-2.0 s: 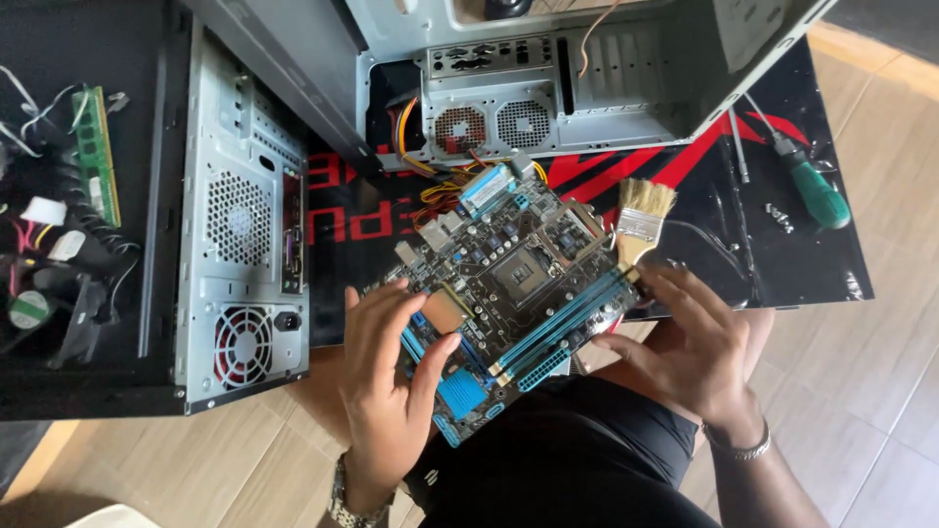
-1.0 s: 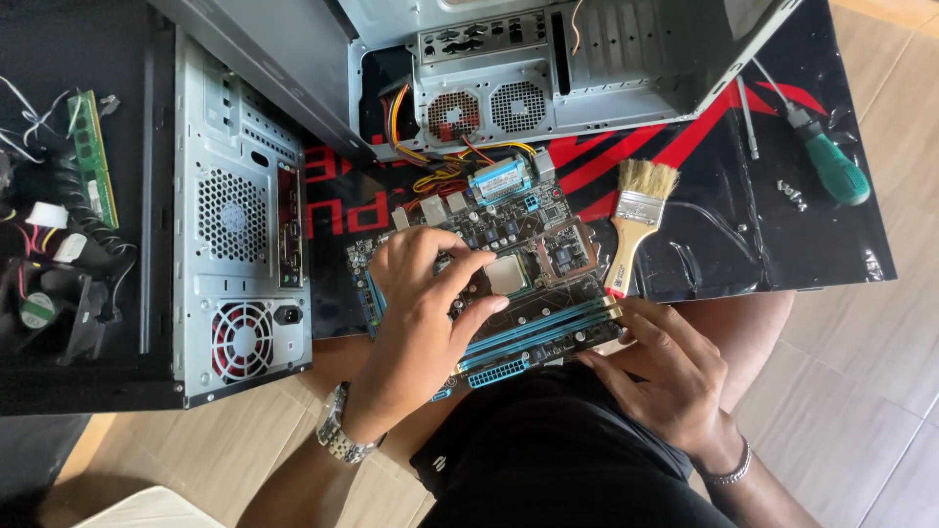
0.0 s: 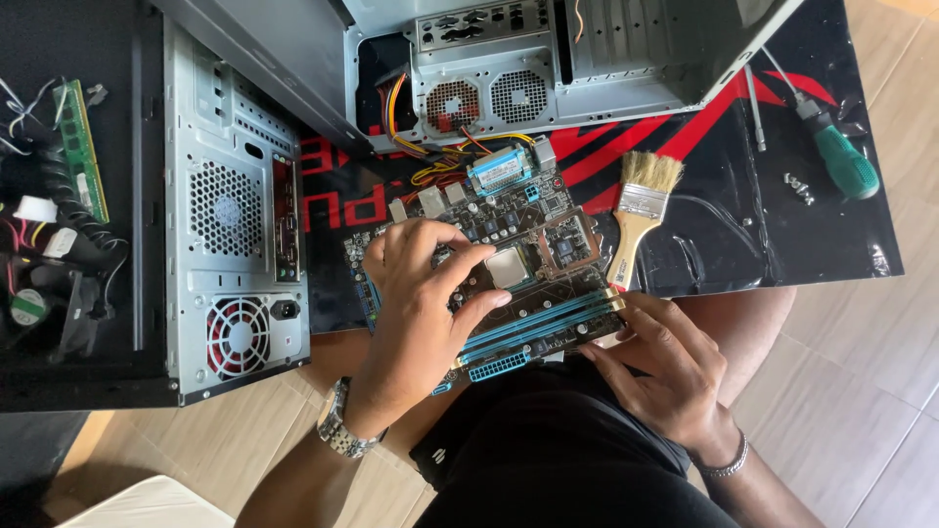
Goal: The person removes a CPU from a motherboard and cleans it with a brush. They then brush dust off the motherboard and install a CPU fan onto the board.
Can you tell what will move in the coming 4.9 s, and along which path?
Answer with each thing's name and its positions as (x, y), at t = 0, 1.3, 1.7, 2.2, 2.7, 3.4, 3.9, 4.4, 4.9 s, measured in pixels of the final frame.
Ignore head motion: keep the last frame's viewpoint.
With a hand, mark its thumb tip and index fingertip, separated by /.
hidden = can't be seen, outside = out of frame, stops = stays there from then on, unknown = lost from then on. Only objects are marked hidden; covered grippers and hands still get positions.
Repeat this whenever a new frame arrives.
black and blue motherboard: (483, 268) (458, 278) (432, 277) (414, 278) (411, 285) (435, 278) (437, 275) (453, 273) (452, 282)
square CPU chip: (506, 267) (491, 263) (467, 258) (446, 260) (443, 266) (468, 261) (470, 257) (484, 257) (498, 263)
wooden paintbrush with red tip: (635, 220) (635, 220) (635, 220) (635, 220) (635, 220) (635, 220) (635, 220) (635, 220) (636, 241)
left hand: (512, 297)/(495, 259) (348, 296)/(336, 229) (357, 334)/(324, 245) (359, 335)/(326, 241) (358, 334)/(322, 243) (372, 315)/(325, 249) (372, 308)/(328, 243) (370, 314)/(372, 251) (412, 335)/(399, 306)
right hand: (584, 352)/(626, 311) (587, 269)/(597, 250) (512, 306)/(505, 296) (556, 290)/(562, 268) (547, 289)/(549, 281) (481, 369)/(483, 304) (474, 365)/(469, 299) (639, 265)/(630, 228) (639, 297)/(618, 280)

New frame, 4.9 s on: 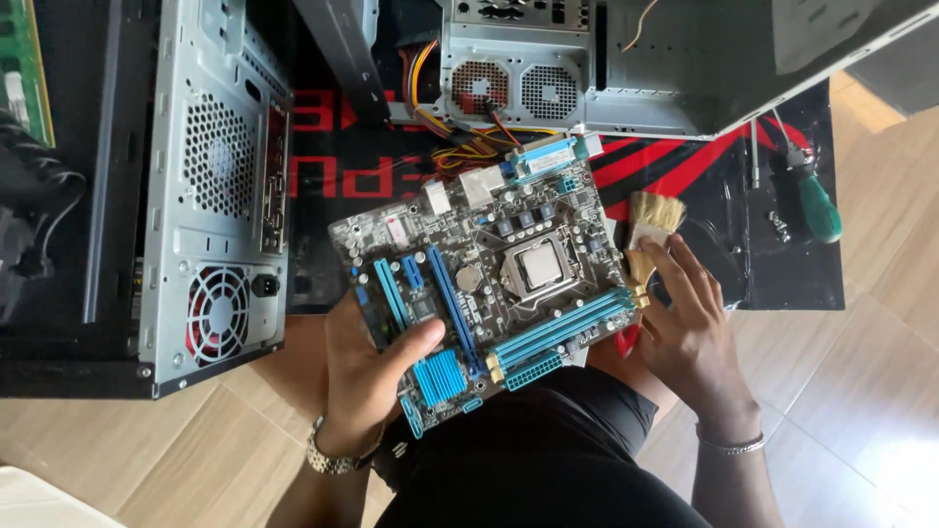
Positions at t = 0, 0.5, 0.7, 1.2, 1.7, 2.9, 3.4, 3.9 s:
black and blue motherboard: (486, 279) (486, 296) (473, 277) (479, 279) (469, 265) (478, 277) (463, 286) (443, 263)
square CPU chip: (538, 265) (547, 283) (532, 264) (542, 258) (529, 250) (530, 256) (520, 264) (495, 239)
wooden paintbrush with red tip: (644, 257) (722, 293) (702, 292) (718, 354) (647, 421) (672, 461) (672, 296) (666, 341)
left hand: (440, 332)/(421, 299) (435, 401)/(435, 366) (427, 389)/(424, 365) (467, 386)/(413, 357) (436, 354)/(455, 388) (457, 381)/(467, 386) (451, 390)/(459, 387) (354, 371)/(429, 349)
right hand: (647, 311)/(633, 294) (723, 291)/(729, 283) (686, 277)/(706, 261) (666, 335)/(693, 297) (640, 416)/(611, 406) (658, 490)/(588, 431) (652, 269)/(649, 252) (618, 348)/(598, 323)

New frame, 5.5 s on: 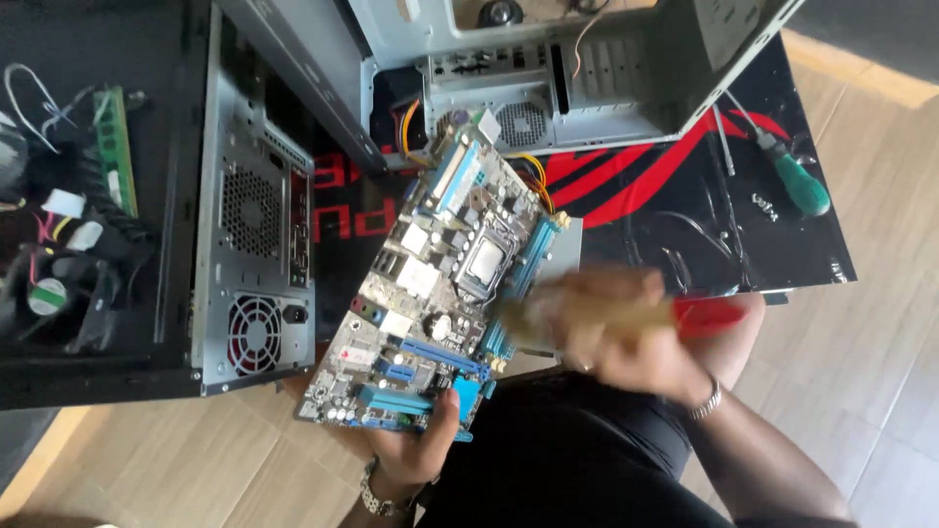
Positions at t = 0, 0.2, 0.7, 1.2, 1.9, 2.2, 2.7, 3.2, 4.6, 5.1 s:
black and blue motherboard: (436, 290) (437, 291) (429, 290) (449, 276) (477, 283) (482, 281) (499, 276) (513, 275) (493, 248) (538, 243)
square CPU chip: (486, 261) (483, 261) (470, 258) (494, 244) (524, 257) (530, 257) (544, 254) (561, 256) (536, 232) (574, 263)
wooden paintbrush with red tip: (616, 317) (600, 354) (629, 336) (591, 353) (568, 381) (569, 380) (543, 406) (556, 421) (513, 470) (507, 436)
left hand: (367, 400)/(422, 382) (391, 392)/(406, 359) (432, 401)/(430, 391) (454, 381)/(411, 370) (465, 370)/(456, 358) (442, 382)/(433, 390) (433, 374)/(457, 356) (459, 372)/(440, 374) (412, 366)/(449, 398) (464, 391)/(470, 346)
right hand: (567, 336)/(561, 320) (602, 328)/(559, 296) (569, 313)/(561, 293) (520, 360)/(508, 343) (481, 383)/(476, 356) (488, 383)/(483, 363) (474, 423)/(459, 386) (480, 426)/(472, 396) (445, 457)/(450, 415) (430, 412)/(455, 366)

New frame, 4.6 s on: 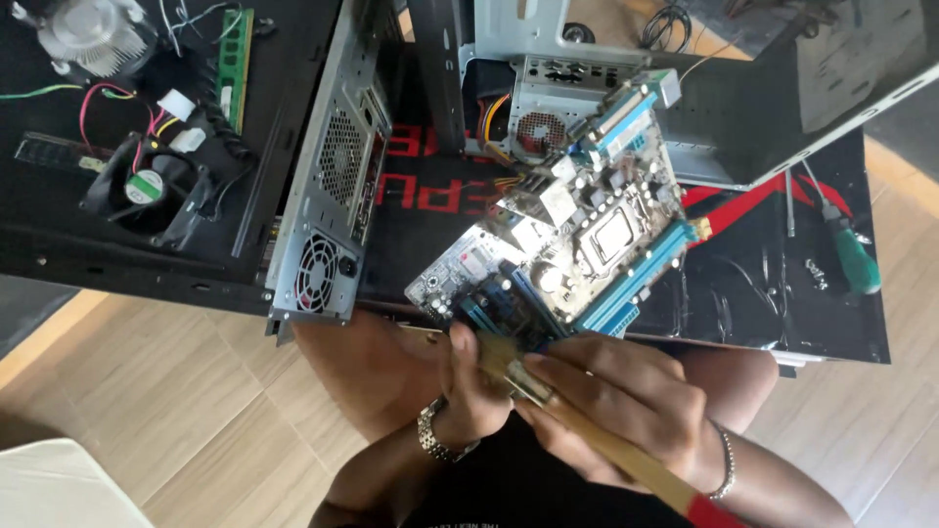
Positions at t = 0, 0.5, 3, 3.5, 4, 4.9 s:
black and blue motherboard: (565, 242) (620, 244) (500, 286) (517, 280) (491, 263) (494, 246)
square CPU chip: (612, 236) (652, 270) (551, 274) (573, 271) (542, 251) (541, 230)
wooden paintbrush with red tip: (594, 436) (606, 400) (696, 381) (731, 334) (703, 361) (700, 366)
left hand: (463, 334)/(486, 374) (516, 367)/(526, 327) (414, 395)/(421, 395) (451, 385)/(408, 333) (389, 366)/(464, 406) (404, 333)/(411, 349)
right hand: (526, 412)/(539, 373) (527, 364)/(567, 325) (620, 391)/(614, 367) (669, 306)/(685, 288) (642, 340)/(642, 313) (669, 309)/(665, 296)

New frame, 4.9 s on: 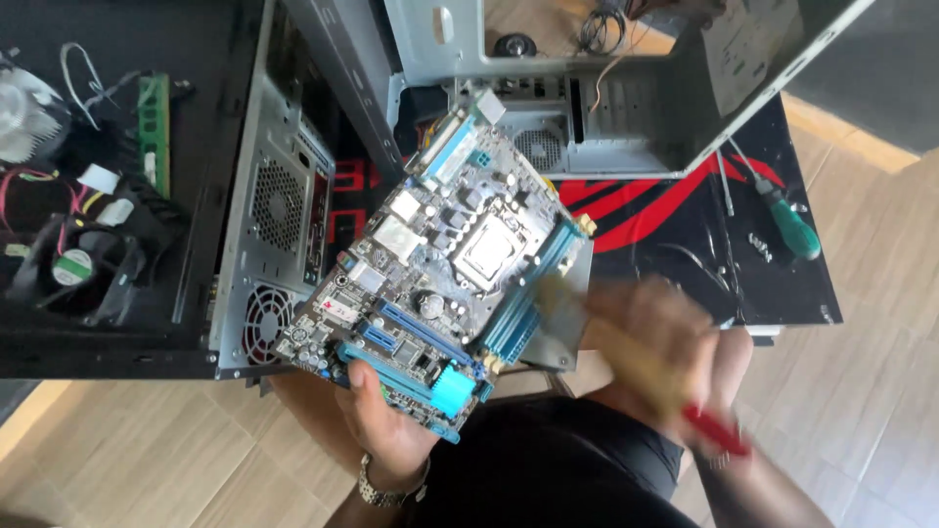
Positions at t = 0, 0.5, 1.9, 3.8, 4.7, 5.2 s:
black and blue motherboard: (437, 276) (471, 292) (506, 296) (489, 296) stops
square CPU chip: (490, 249) (504, 273) (525, 284) (516, 289) stops
wooden paintbrush with red tip: (638, 367) (686, 286) (635, 261) (615, 253) stops
CPU cooler fan with round heatsink: (23, 114) (23, 114) (23, 114) (181, 377) (484, 464) (536, 413)
left hand: (365, 375)/(376, 389) (376, 339)/(376, 310) (382, 319)/(364, 385) outside/(8, 322) outside/(433, 420) (512, 459)/(485, 373)
right hand: (601, 316)/(595, 303) (659, 292)/(685, 260) (658, 260)/(654, 275) (668, 283)/(667, 274) (569, 504)/(484, 415) (584, 454)/(552, 353)

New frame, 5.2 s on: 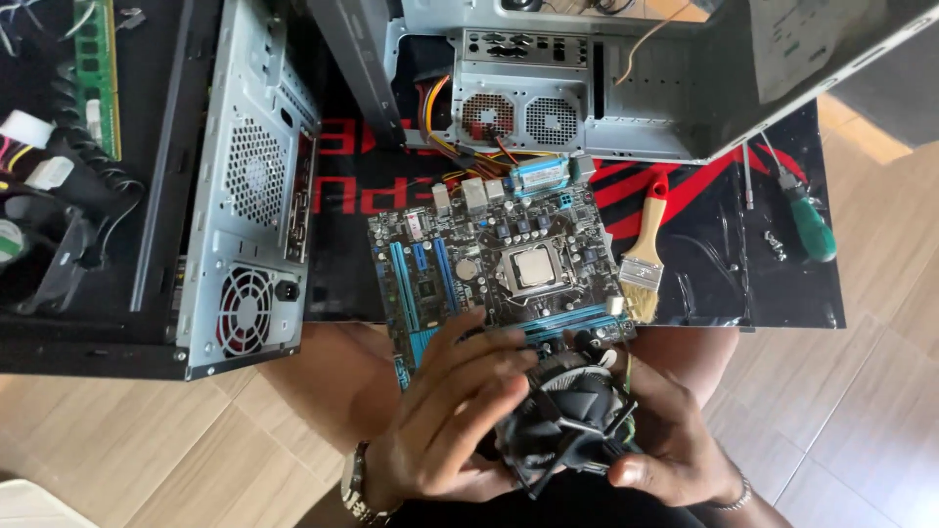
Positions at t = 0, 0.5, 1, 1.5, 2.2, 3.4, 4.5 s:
CPU cooler fan with round heatsink: (565, 421) (558, 454) (560, 377) (580, 300) (713, 217) (620, 295) (521, 268)
left hand: (544, 478)/(517, 381) (549, 488)/(553, 466) (577, 472)/(486, 278) (446, 363)/(396, 261) (362, 329)/(327, 288) (379, 308)/(387, 289) (353, 304)/(350, 255)
right hand: (620, 471)/(577, 349) (628, 497)/(626, 472) (591, 466)/(576, 308) (586, 380)/(560, 264) (678, 301)/(725, 207) (620, 363)/(637, 268) (605, 281)/(623, 194)

